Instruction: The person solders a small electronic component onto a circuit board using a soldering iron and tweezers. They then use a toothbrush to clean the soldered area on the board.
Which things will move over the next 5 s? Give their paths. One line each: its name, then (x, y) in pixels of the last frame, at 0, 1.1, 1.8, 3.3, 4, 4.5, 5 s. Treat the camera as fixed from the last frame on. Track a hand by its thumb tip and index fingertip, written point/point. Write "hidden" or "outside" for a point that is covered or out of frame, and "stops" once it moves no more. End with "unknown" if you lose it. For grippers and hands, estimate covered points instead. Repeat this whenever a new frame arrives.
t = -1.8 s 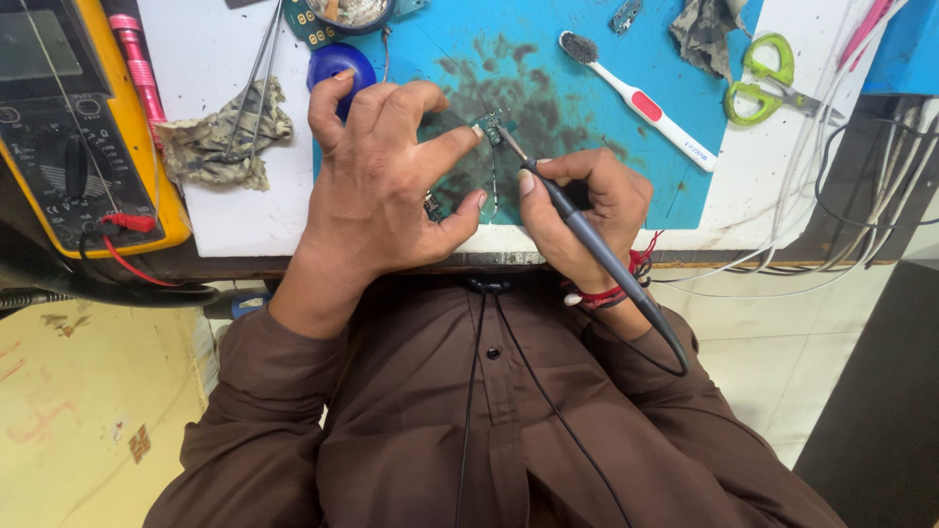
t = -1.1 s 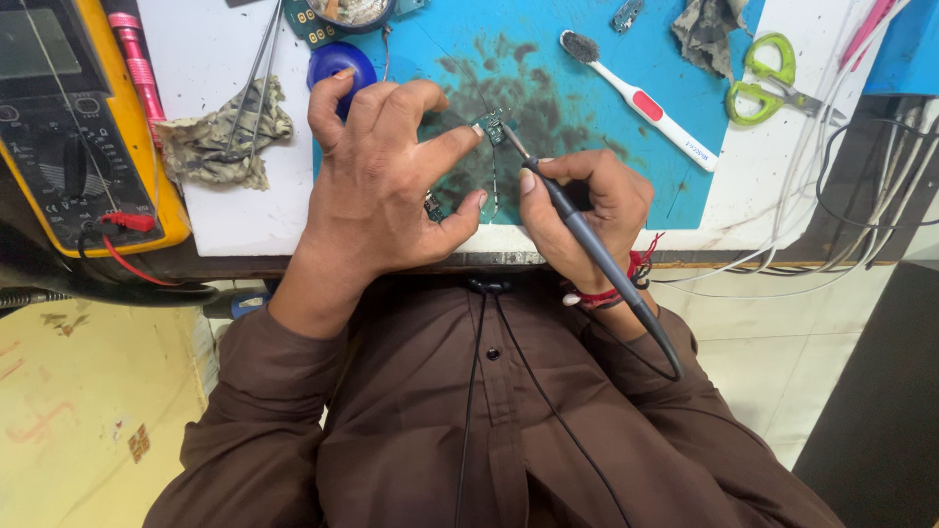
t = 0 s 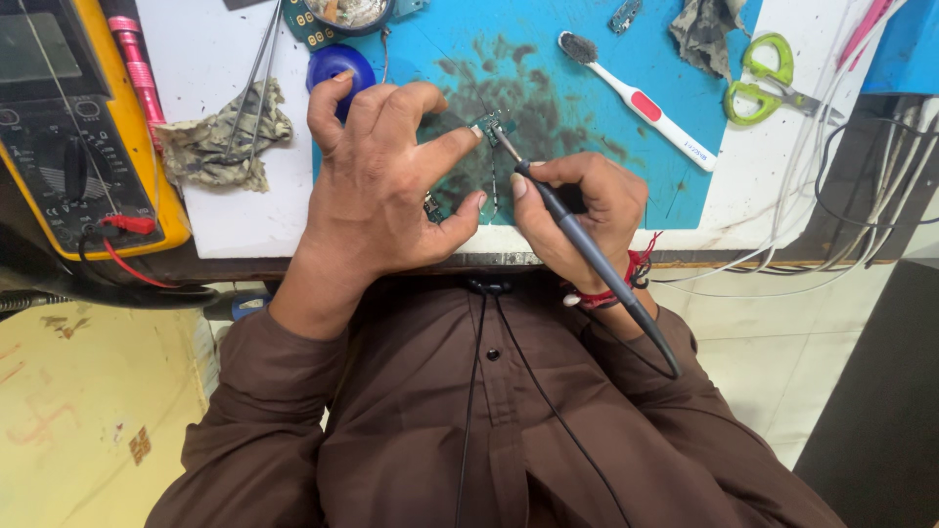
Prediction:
metal tweezers: (260, 81) (260, 81) (260, 81) (260, 81) (260, 81) (260, 81) (300, 31)
narrow phone circuit board: (478, 132) (477, 132) (478, 132) (442, 151) stops
left hand: (473, 200)/(463, 147) (473, 199)/(462, 146) (472, 200)/(461, 147) (126, 323)/(85, 299) (294, 314)/(239, 333) (327, 105)/(270, 51) (301, 72)/(273, 70)

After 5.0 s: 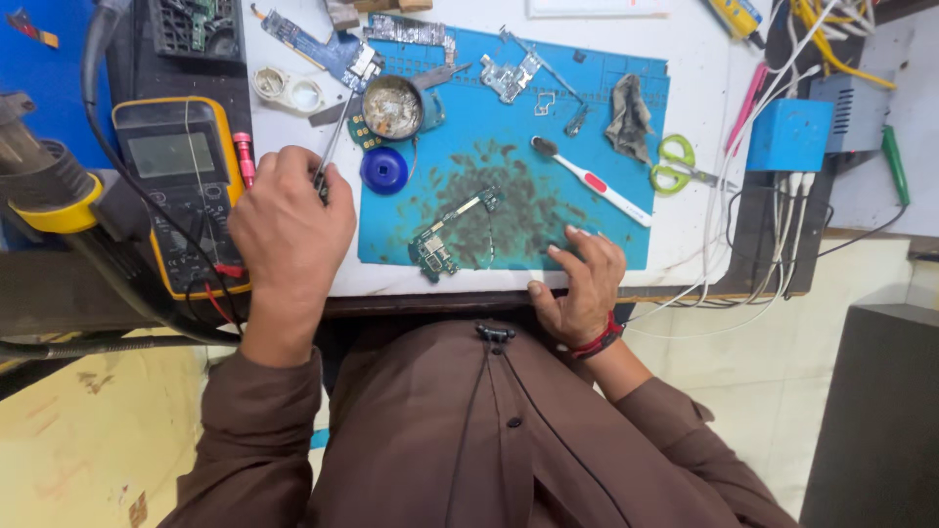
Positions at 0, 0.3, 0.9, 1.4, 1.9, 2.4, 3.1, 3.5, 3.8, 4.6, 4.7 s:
metal tweezers: (332, 144) (295, 181) (553, 245) (538, 241) (519, 244) stops
left hand: (330, 167)/(311, 166) (321, 171)/(308, 164) (444, 269)/(439, 242) (463, 261)/(454, 231) (482, 266)/(459, 222) stops
right hand: (531, 275)/(555, 247) (495, 274)/(515, 240) (532, 242)/(528, 234) (517, 240)/(521, 222) (500, 237)/(506, 223) stops

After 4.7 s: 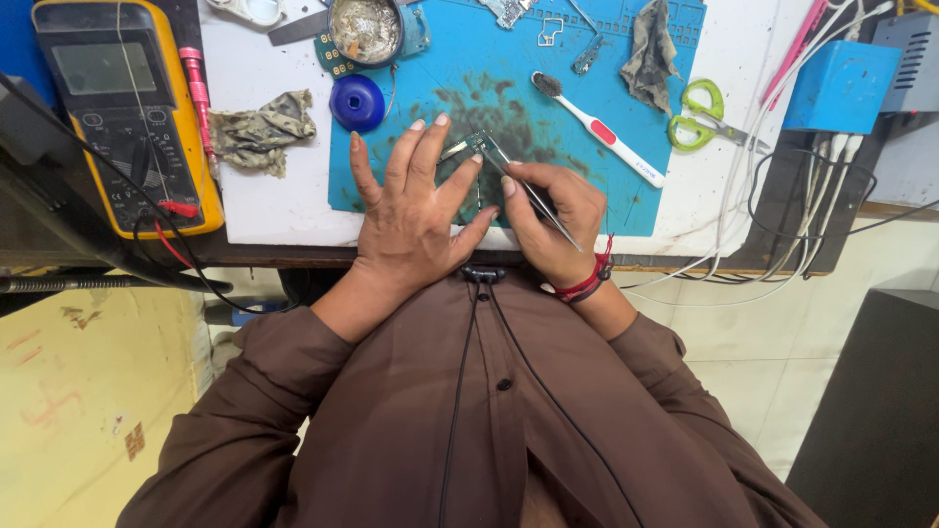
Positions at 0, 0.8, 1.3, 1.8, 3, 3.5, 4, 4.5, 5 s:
metal tweezers: (531, 194) (534, 193) (531, 192) (533, 190) (540, 210) (576, 206) (560, 225) (570, 169) (562, 171)
narrow phone circuit board: (452, 151) (453, 151) (453, 150) (452, 149) (453, 150) (458, 149) (456, 152) (444, 169) (445, 157)
right hand: (512, 179)/(517, 166) (514, 178)/(518, 164) (511, 178)/(518, 163) (512, 176)/(519, 161) (514, 196)/(521, 185) (551, 204)/(556, 197) (532, 224)/(534, 218) (550, 171)/(569, 145) (543, 168)/(558, 147)

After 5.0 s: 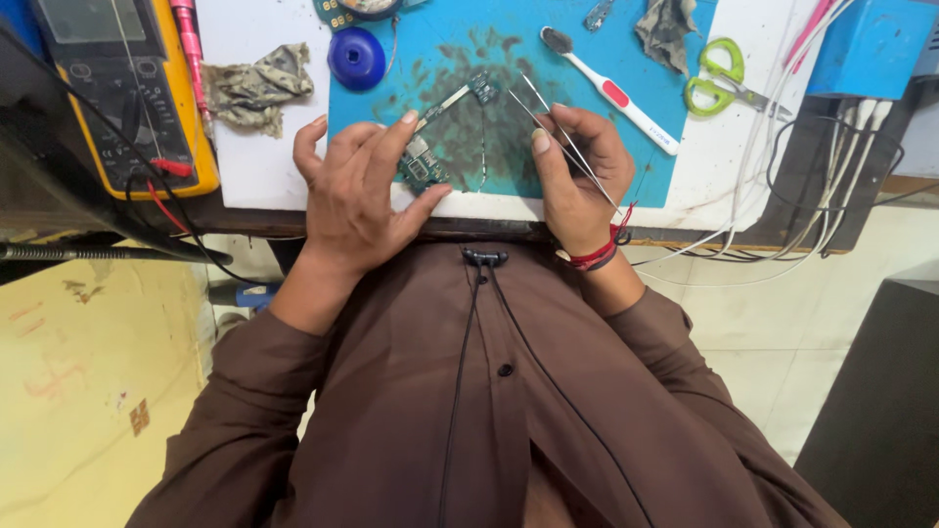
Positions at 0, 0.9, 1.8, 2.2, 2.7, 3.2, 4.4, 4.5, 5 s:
metal tweezers: (562, 141) (545, 143) (540, 146) stops
round metal flux tin: (367, 3) (367, 3) (367, 3) outside outside (419, 24) stops
left hand: (447, 186)/(410, 111) (471, 175)/(446, 125) (372, 70)/outside (379, 5)/outside (368, 40)/outside (455, 121)/(433, 81) (469, 152)/(444, 113) stops
right hand: (542, 137)/(559, 114) (519, 133)/(528, 113) (510, 136)/(521, 115) (512, 134)/(522, 115) (510, 134)/(521, 115) (510, 134)/(520, 116) (507, 135)/(513, 122) stops

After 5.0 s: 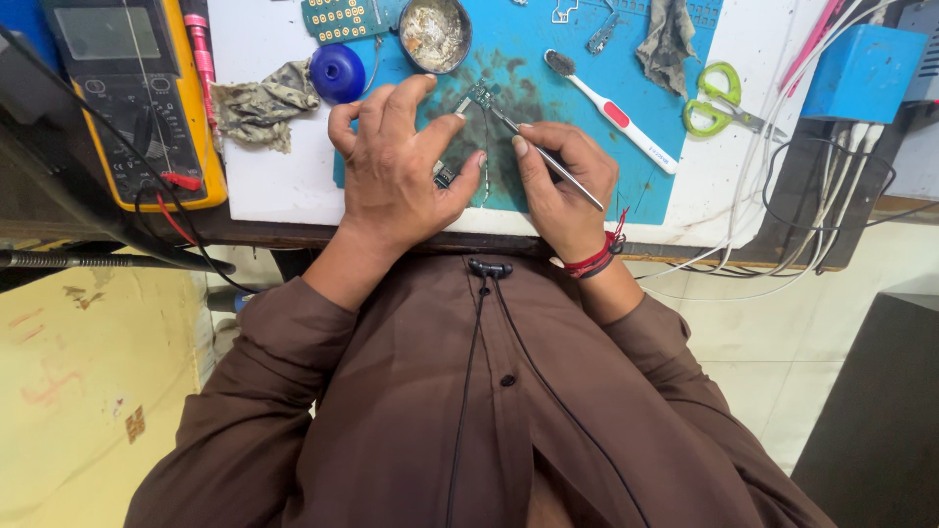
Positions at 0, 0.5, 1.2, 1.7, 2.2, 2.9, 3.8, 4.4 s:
metal tweezers: (546, 157) (561, 150) (541, 139) (554, 138) (580, 143) (538, 154) (535, 156) (549, 156)
narrow phone circuit board: (456, 117) (451, 183) (451, 183) (451, 183) (451, 183) (456, 120) stops
round metal flux tin: (434, 34) (438, 28) (467, 85) (465, 85) (388, 8) stops
left hand: (480, 159)/(456, 123) (453, 84)/(404, 2) (474, 126)/(432, 61) (474, 123)/(429, 56) (434, 82)/(391, 12) (476, 160)/(454, 120) stops
right hand: (518, 142)/(525, 131) (535, 143)/(546, 129) (510, 126)/(519, 112) (529, 134)/(539, 118) (558, 142)/(564, 119) (522, 150)/(525, 131) (521, 152)/(520, 134) (528, 153)/(533, 131)

